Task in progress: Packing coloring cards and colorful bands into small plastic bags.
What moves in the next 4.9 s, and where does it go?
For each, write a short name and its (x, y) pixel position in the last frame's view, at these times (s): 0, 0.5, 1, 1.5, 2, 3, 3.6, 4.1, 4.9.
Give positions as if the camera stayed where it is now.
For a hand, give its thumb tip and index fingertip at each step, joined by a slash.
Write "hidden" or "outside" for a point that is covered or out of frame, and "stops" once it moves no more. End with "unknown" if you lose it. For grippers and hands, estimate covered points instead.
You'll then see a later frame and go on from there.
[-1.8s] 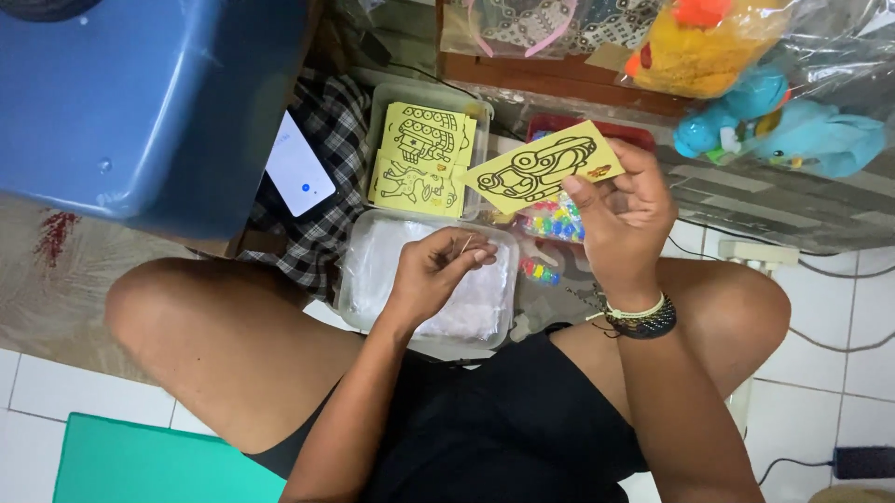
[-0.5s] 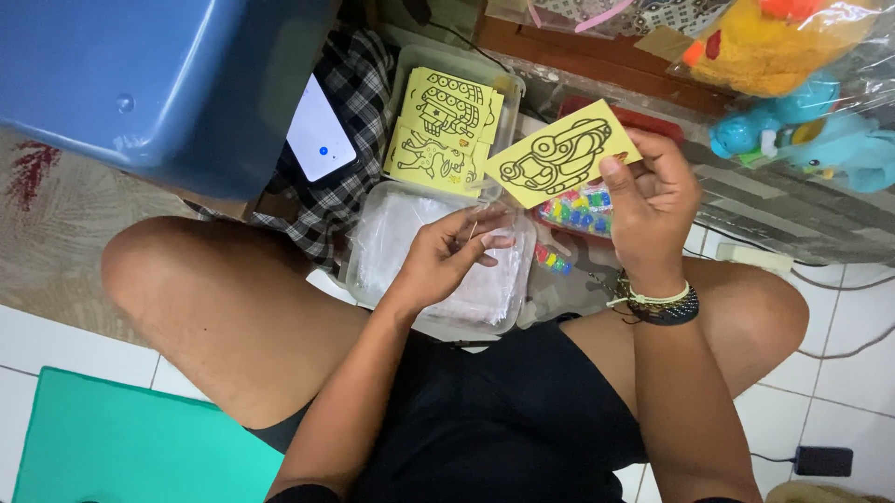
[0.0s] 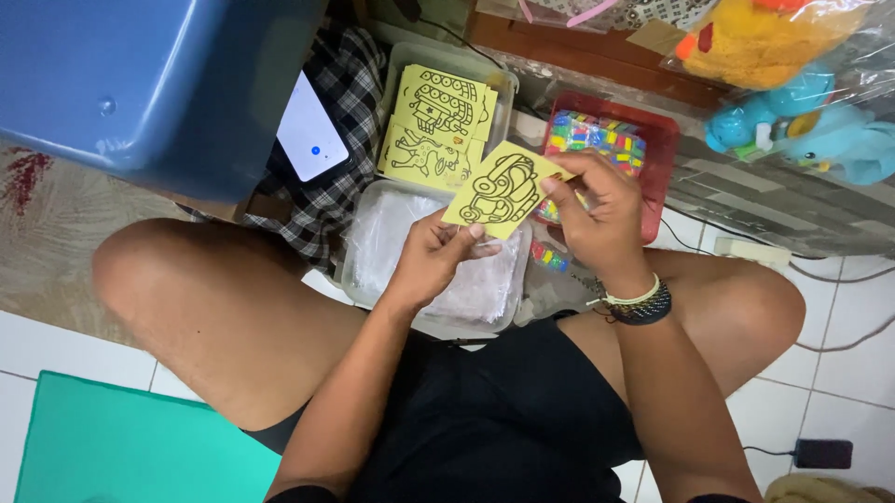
yellow car coloring card: (503, 190) (545, 155) (535, 159) (536, 156) (551, 140) (516, 180) (517, 182) (510, 184) (564, 134)
small clear plastic bag: (482, 235) (501, 225) (494, 223) (493, 228) (503, 226) (494, 238) (492, 239) (506, 235) (505, 224)
left hand: (474, 228)/(483, 208) (486, 236)/(502, 208) (478, 234)/(492, 203) (477, 231)/(491, 207) (485, 237)/(500, 207) (482, 242)/(496, 218) (485, 243)/(494, 214) (486, 245)/(495, 216) (489, 244)/(498, 193)
right hand: (545, 179)/(546, 163) (584, 154)/(592, 142) (578, 157)/(584, 142) (580, 153)/(584, 137) (596, 143)/(604, 130) (560, 168)/(557, 157) (562, 168)/(559, 157) (552, 174)/(557, 163) (614, 139)/(613, 132)

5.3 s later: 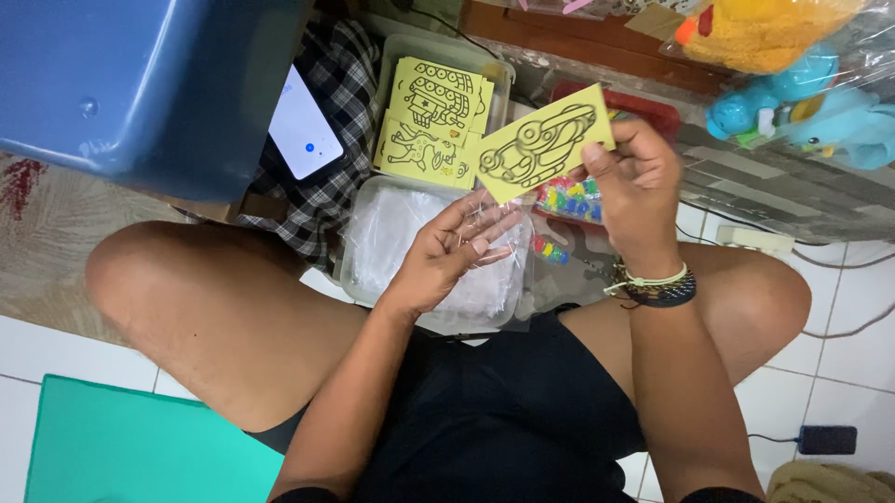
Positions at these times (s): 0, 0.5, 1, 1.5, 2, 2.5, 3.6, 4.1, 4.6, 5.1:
yellow car coloring card: (541, 144) (515, 170) (528, 178) (577, 123) (484, 252) (484, 228) (477, 227) (487, 227) (494, 197) (508, 178)
small clear plastic bag: (496, 221) (485, 231) (481, 226) (475, 192) (471, 194) (481, 203) (479, 230) (485, 240) (491, 220) (471, 209)
left hand: (485, 243)/(490, 189) (478, 234)/(483, 195) (478, 232)/(479, 192) (473, 225)/(472, 183) (465, 219)/(413, 159) (480, 230)/(472, 199) (471, 222)/(459, 194) (481, 227)/(483, 215) (515, 247)/(486, 197) (465, 214)/(476, 198)
right hand: (586, 145)/(590, 136) (565, 163)/(563, 155) (577, 157)/(566, 146) (630, 127)/(634, 97) (501, 218)/(509, 232) (505, 208)/(509, 217) (496, 217)/(502, 216) (505, 201)/(507, 209) (505, 194)/(502, 199) (528, 179)/(516, 187)

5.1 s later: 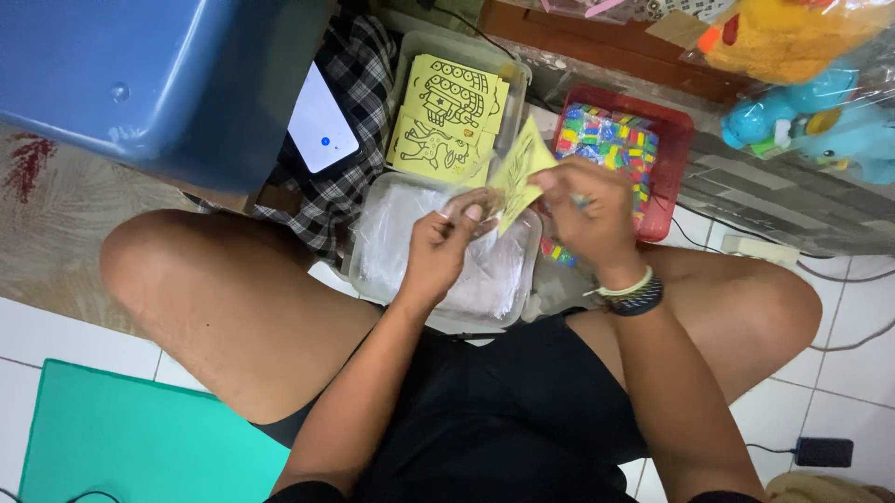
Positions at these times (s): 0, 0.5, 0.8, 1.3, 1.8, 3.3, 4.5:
yellow car coloring card: (522, 173) (493, 246) (565, 149) (560, 132) (556, 137) (549, 154) (504, 221)
small clear plastic bag: (481, 204) (472, 170) (471, 179) (506, 205) (504, 206) (511, 219) (504, 215)
left hand: (474, 209)/(486, 193) (473, 206)/(473, 177) (474, 205)/(476, 183) (495, 229)/(497, 186) (493, 232)/(496, 185) (497, 233)/(503, 200) (493, 229)/(495, 225)
right hand: (542, 175)/(529, 183) (507, 225)/(522, 234) (592, 167)/(600, 145) (611, 146)/(625, 128) (609, 145)/(618, 125) (600, 149)/(608, 136) (543, 198)/(532, 182)

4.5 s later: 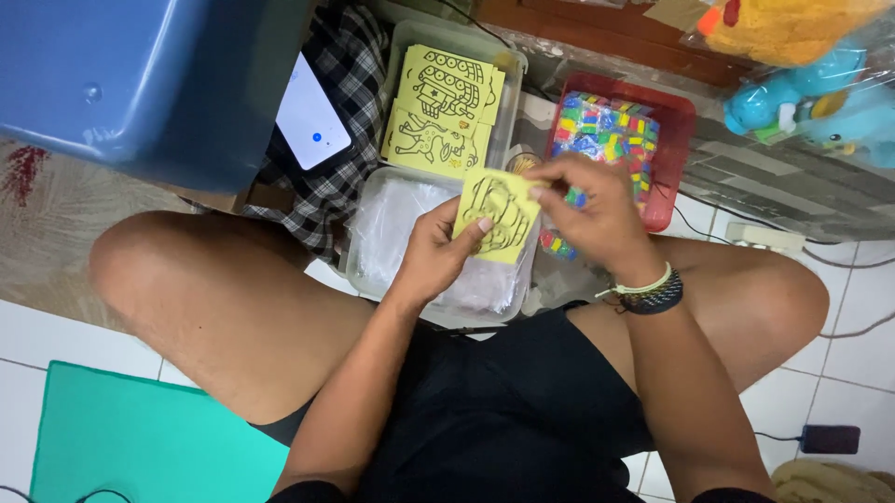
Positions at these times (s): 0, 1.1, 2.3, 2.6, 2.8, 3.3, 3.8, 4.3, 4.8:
yellow car coloring card: (498, 215) (471, 216) (465, 210) (466, 212) (464, 213) (465, 213) (480, 230) (479, 233) (477, 239)
small clear plastic bag: (498, 210) (475, 196) (469, 188) (469, 190) (467, 190) (468, 190) (483, 212) (479, 230) (477, 236)
left hand: (488, 224)/(490, 220) (468, 208)/(468, 203) (461, 199)/(461, 195) (461, 199)/(462, 196) (460, 201)/(461, 196) (459, 200)/(462, 196) (472, 217)/(475, 203) (463, 211)/(458, 164) (460, 211)/(458, 186)
right hand: (537, 191)/(524, 175) (593, 148)/(590, 136) (533, 197)/(530, 196) (529, 195)/(525, 195) (523, 187)/(522, 186) (526, 181)/(518, 176) (501, 195)/(501, 180) (515, 196)/(500, 192) (515, 200)/(492, 205)

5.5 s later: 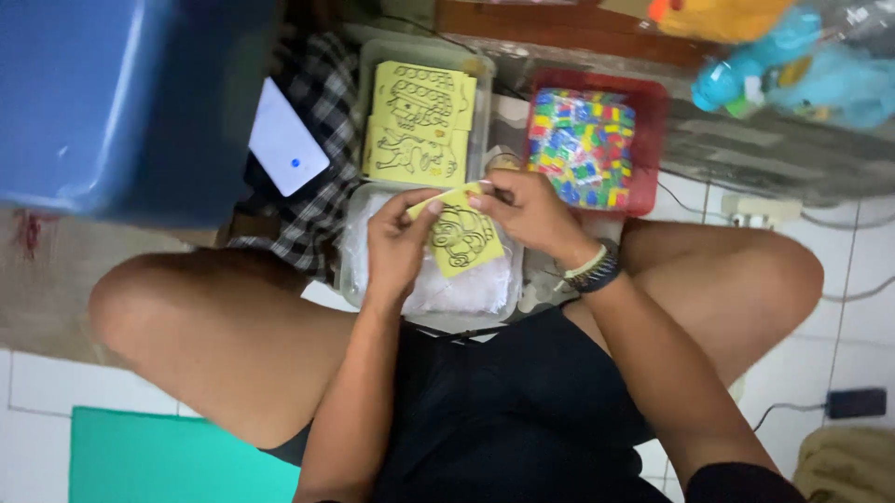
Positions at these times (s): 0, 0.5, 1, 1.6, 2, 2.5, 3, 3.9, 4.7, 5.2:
yellow car coloring card: (459, 229) (504, 210) (685, 133) (613, 394) (610, 394) (596, 385) (691, 404) (487, 269) (436, 240) (451, 241)
small clear plastic bag: (459, 229) (504, 210) (685, 133) (613, 394) (610, 394) (596, 385) (691, 404) (488, 265) (432, 218) (454, 226)
small packet of colorful bands: (546, 242) (546, 242) (546, 242) (546, 242) (546, 242) (546, 242) (546, 242) (546, 242) (549, 223) (552, 205)
left hand: (437, 208)/(434, 191) (422, 193)/(420, 182) (467, 265)/(464, 235) (458, 252)/(465, 236) (455, 249)/(457, 229) (451, 248)/(451, 231) (458, 245)/(459, 229) (467, 253)/(474, 218) (420, 198)/(433, 195) (452, 218)/(457, 211)
right hand: (474, 205)/(479, 205) (513, 189)/(520, 183) (721, 257)/(708, 264) (630, 404)/(630, 404) (625, 405)/(624, 404) (598, 404)/(608, 399) (672, 408)/(673, 412) (526, 295)/(535, 286) (533, 232)/(539, 221) (573, 186)/(580, 178)

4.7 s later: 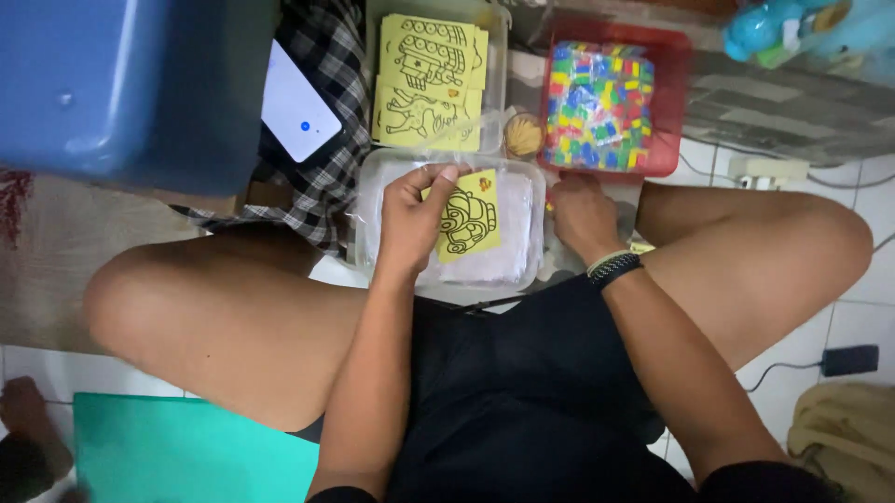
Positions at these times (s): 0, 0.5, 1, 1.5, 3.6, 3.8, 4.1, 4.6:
yellow car coloring card: (466, 215) (481, 216) (496, 226) (494, 213) (863, 254) (844, 356) (690, 371) (637, 345)
small clear plastic bag: (461, 193) (483, 202) (501, 213) (507, 194) (863, 254) (844, 356) (690, 371) (637, 345)
small packet of colorful bands: (597, 200) (583, 181) (518, 190) (496, 212) hidden (842, 373) hidden hidden
left hand: (450, 172)/(463, 169) (482, 193)/(487, 186) (498, 209)/(504, 199) (484, 188)/(503, 176) (484, 242)/(487, 204) (485, 237)/(496, 204) (473, 236)/(497, 213) (471, 215)/(478, 203)
right hand: (556, 208)/(563, 197) (609, 161)/(616, 153) (528, 181)/(536, 172) (544, 181)/(561, 133) (871, 264)/outside (887, 384)/(894, 391) (696, 372)/(701, 373) (657, 340)/(667, 341)

